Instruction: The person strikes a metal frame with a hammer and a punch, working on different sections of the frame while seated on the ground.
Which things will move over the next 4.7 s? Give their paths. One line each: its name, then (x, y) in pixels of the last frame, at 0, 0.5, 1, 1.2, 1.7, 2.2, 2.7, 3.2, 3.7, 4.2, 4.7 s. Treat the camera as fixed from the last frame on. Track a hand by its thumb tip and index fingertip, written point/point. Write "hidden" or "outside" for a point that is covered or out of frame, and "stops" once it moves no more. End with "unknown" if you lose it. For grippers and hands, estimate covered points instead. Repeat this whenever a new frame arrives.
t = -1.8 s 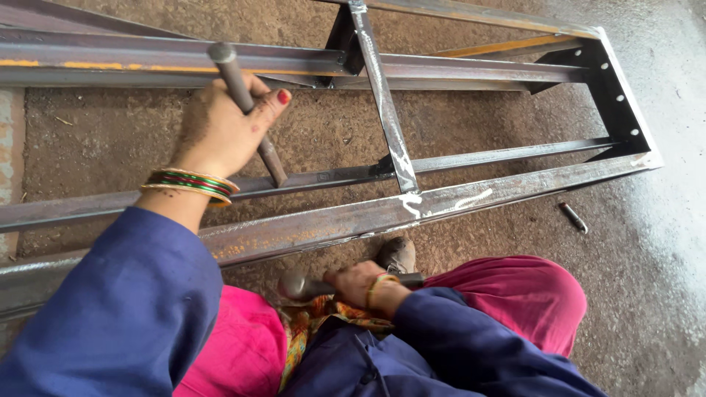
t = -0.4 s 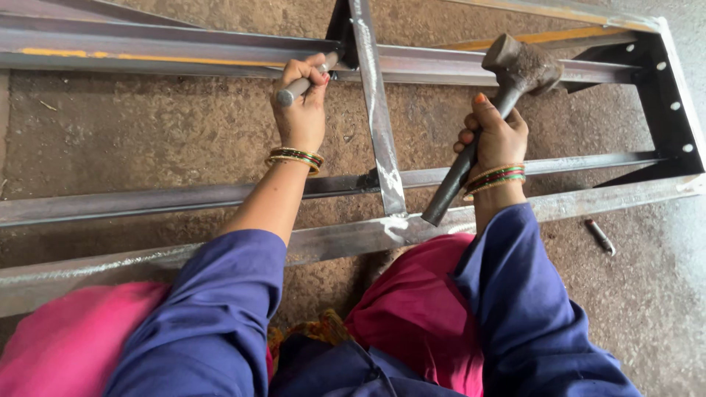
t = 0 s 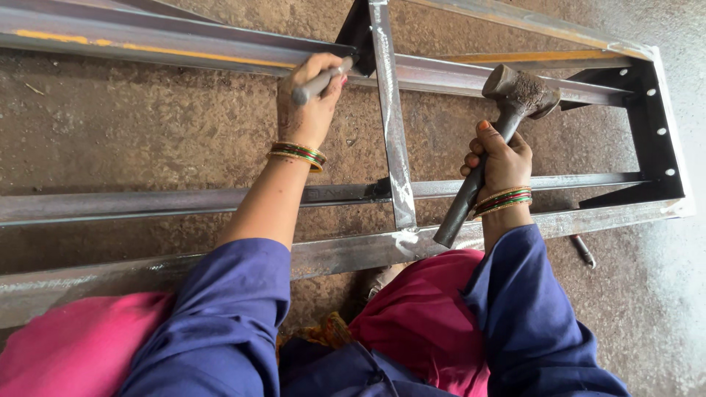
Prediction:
steel rod punch (chisel): (325, 79) (326, 100) (320, 89) (325, 84) (335, 56) (357, 60) (364, 60) (370, 55) (291, 73) (296, 53) (319, 31)
metal hammer with pipe handle: (493, 143) (491, 143) (495, 143) (494, 144) (490, 155) (512, 172) (551, 127) (469, 120) (468, 112) (463, 108) (466, 107)
left hand: (340, 77)/(337, 68) (344, 101)/(339, 105) (339, 85)/(337, 90) (344, 83)/(339, 85) (364, 54)/(352, 61) (371, 68)/(366, 58) (374, 70)/(369, 56) (381, 61)/(373, 60) (305, 46)/(311, 68) (302, 25)/(313, 47) (342, 31)/(333, 35)
right hand: (484, 120)/(484, 130) (480, 120)/(481, 129) (483, 121)/(483, 129) (483, 123)/(484, 130) (486, 131)/(479, 144) (458, 157)/(483, 129) (519, 133)/(515, 130) (436, 123)/(458, 113) (447, 88)/(459, 95) (441, 87)/(451, 95) (441, 90)/(452, 96)

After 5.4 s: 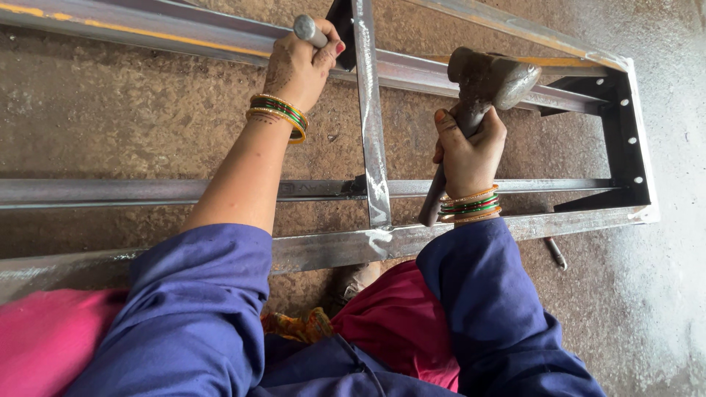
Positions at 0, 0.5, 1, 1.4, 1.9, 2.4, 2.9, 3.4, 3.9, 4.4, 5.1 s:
steel rod punch (chisel): (317, 39) (343, 32) (355, 42) (358, 41) (358, 39) (363, 38) (261, 58) (294, 94) (281, 69) (276, 53) (292, 38)
metal hammer with pipe handle: (463, 127) (465, 131) (550, 106) (434, 79) (437, 60) (452, 78) (420, 141) (432, 132) (433, 130) (430, 134) (426, 133)
left hand: (342, 41)/(334, 46) (359, 35)/(348, 33) (368, 49)/(357, 42) (366, 48)/(358, 43) (367, 52)/(358, 43) (371, 55)/(362, 43) (288, 47)/(282, 55) (309, 101)/(307, 97) (311, 61)/(301, 66) (311, 43)/(301, 50) (328, 30)/(314, 42)
right hand: (439, 112)/(451, 116) (439, 118)/(450, 123) (531, 89)/(521, 98) (408, 79)/(438, 59) (416, 67)/(435, 55) (424, 73)/(443, 80) (420, 97)/(420, 109) (428, 93)/(428, 100) (428, 92)/(429, 101) (425, 94)/(426, 104) (424, 91)/(424, 103)

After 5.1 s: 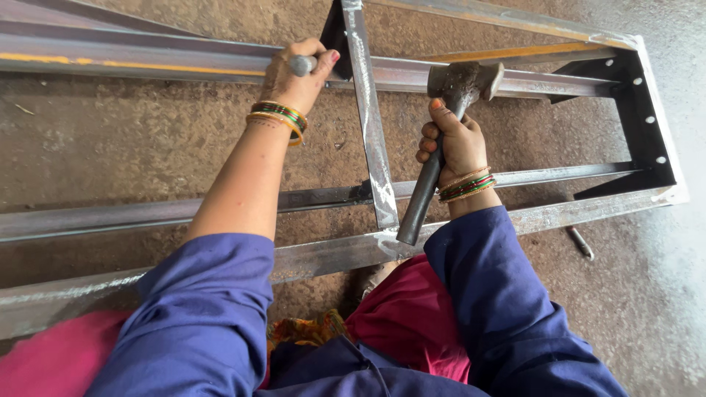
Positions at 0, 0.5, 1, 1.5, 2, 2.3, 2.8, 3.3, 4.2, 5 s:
steel rod punch (chisel): (307, 64) (344, 66) (357, 75) (334, 64) (251, 65) (279, 55) (296, 47) (302, 58) (339, 55) (352, 67)
metal hammer with pipe handle: (441, 141) (442, 141) (452, 107) (424, 139) (451, 127) (456, 122) (452, 123) (453, 124) (444, 131) (452, 149)
left hand: (340, 53)/(327, 64) (353, 69)/(345, 67) (353, 76)/(350, 72) (348, 62)/(338, 64) (272, 44)/(272, 57) (305, 37)/(297, 53) (327, 34)/(310, 54) (326, 37)/(314, 57) (342, 68)/(351, 50) (369, 70)/(355, 78)
right hand: (436, 101)/(436, 112) (410, 134)/(422, 137) (417, 102)/(432, 109) (396, 126)/(411, 127) (443, 92)/(447, 105) (448, 84)/(451, 100) (444, 87)/(447, 100) (442, 88)/(445, 104) (444, 92)/(437, 109) (453, 127)/(435, 136)

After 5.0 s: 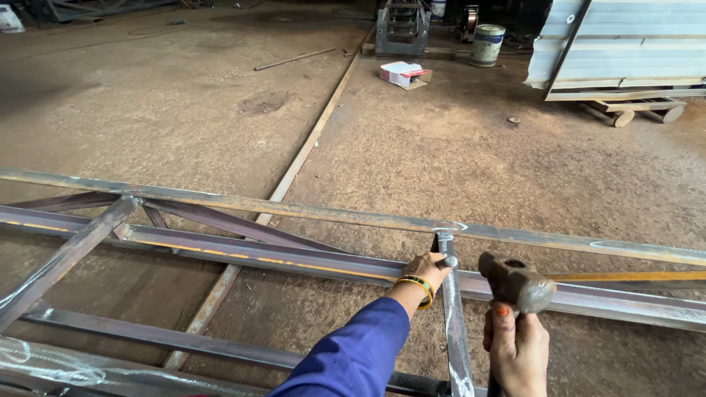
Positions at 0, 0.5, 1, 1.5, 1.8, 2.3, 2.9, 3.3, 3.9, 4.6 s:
steel rod punch (chisel): (441, 262) (438, 267) (417, 242) (393, 250) (391, 247) (401, 250) (428, 248) (431, 248) (429, 261) (239, 344)
metal hammer with pipe handle: (506, 325) (507, 326) (520, 314) (512, 297) (516, 297) (511, 297) (483, 301) (475, 287) (486, 315) (516, 300)
left hand: (453, 264)/(445, 271) (445, 261)/(442, 255) (428, 241)/(420, 242) (409, 240)/(407, 250) (406, 236)/(407, 246) (419, 242)/(416, 253) (434, 252)/(430, 250) (435, 253)/(433, 254) (436, 253)/(430, 257) (267, 321)/(274, 332)
right hand: (498, 304)/(493, 314) (496, 305)/(495, 311) (525, 300)/(511, 308) (531, 275)/(511, 281) (532, 275)/(512, 282) (525, 274)/(507, 282) (482, 274)/(476, 287) (464, 274)/(471, 285) (493, 277)/(482, 297) (531, 279)/(533, 285)

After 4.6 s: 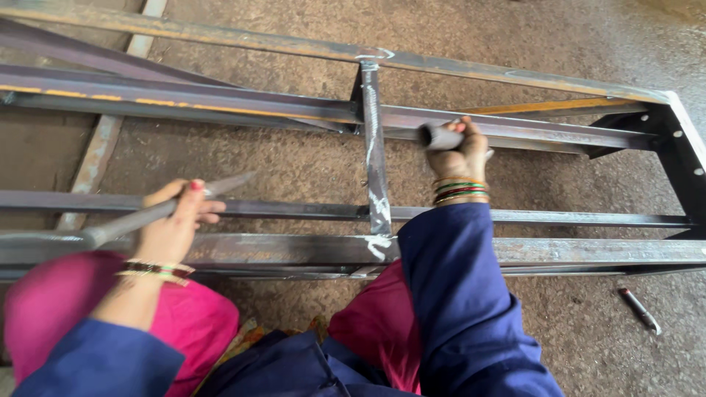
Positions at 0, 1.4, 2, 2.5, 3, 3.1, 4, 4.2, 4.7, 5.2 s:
steel rod punch (chisel): (171, 206) (2, 250) (58, 242) (76, 237) (129, 173) (153, 116) (215, 92) (215, 90) (236, 97) (241, 100)
metal hammer with pipe handle: (450, 139) (268, 209) (277, 210) (275, 158) (302, 82) (320, 78) (381, 122) (382, 123) (362, 132) (262, 134)
left hand: (199, 179)/(210, 191) outside/(29, 230) (48, 210)/(75, 226) (76, 205)/(100, 220) (147, 141)/(160, 163) (181, 95)/(190, 117) (236, 81)/(234, 94) (236, 80)/(234, 92) (255, 88)/(250, 94) (258, 92)/(252, 96)
right hand: (466, 118)/(467, 123) (273, 201)/(262, 216) (269, 208)/(279, 222) (281, 142)/(280, 149) (303, 102)/(302, 87) (308, 88)/(322, 83) (368, 126)/(370, 133) (368, 129)/(369, 137) (341, 150)/(352, 149) (255, 161)/(266, 163)

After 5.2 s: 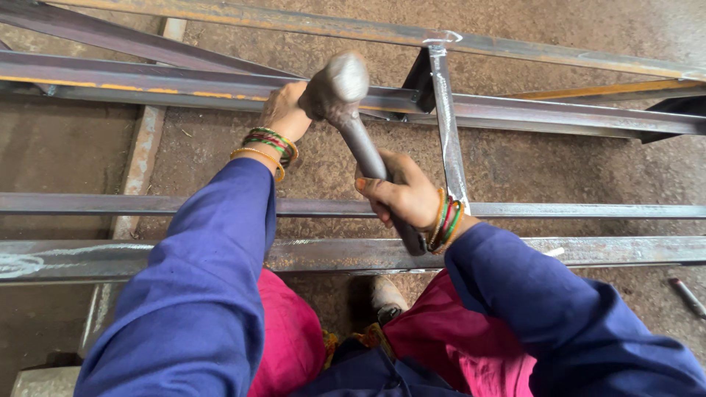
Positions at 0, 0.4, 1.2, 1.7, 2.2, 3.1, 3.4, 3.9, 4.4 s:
steel rod punch (chisel): (302, 102) (304, 105) (262, 78) (291, 96) (307, 99) (262, 80) (261, 77) (296, 105) (318, 127)
metal hammer with pipe handle: (365, 152) (388, 159) (465, 133) (451, 137) (371, 167) (433, 143) (490, 135) (502, 140) (616, 177)
left hand: (321, 93)/(312, 97) (319, 96)/(310, 99) (281, 62)/(284, 81) (312, 82)/(307, 92) (326, 91)/(316, 99) (280, 64)/(281, 85) (281, 63)/(281, 82) (320, 96)/(311, 106) (336, 139)/(322, 135)
right hand: (360, 184)/(366, 183) (360, 180)/(373, 170) (440, 141)/(441, 148) (425, 148)/(434, 156) (353, 191)/(365, 168) (411, 154)/(417, 159) (470, 130)/(469, 139) (498, 118)/(500, 130) (641, 154)/(640, 171)

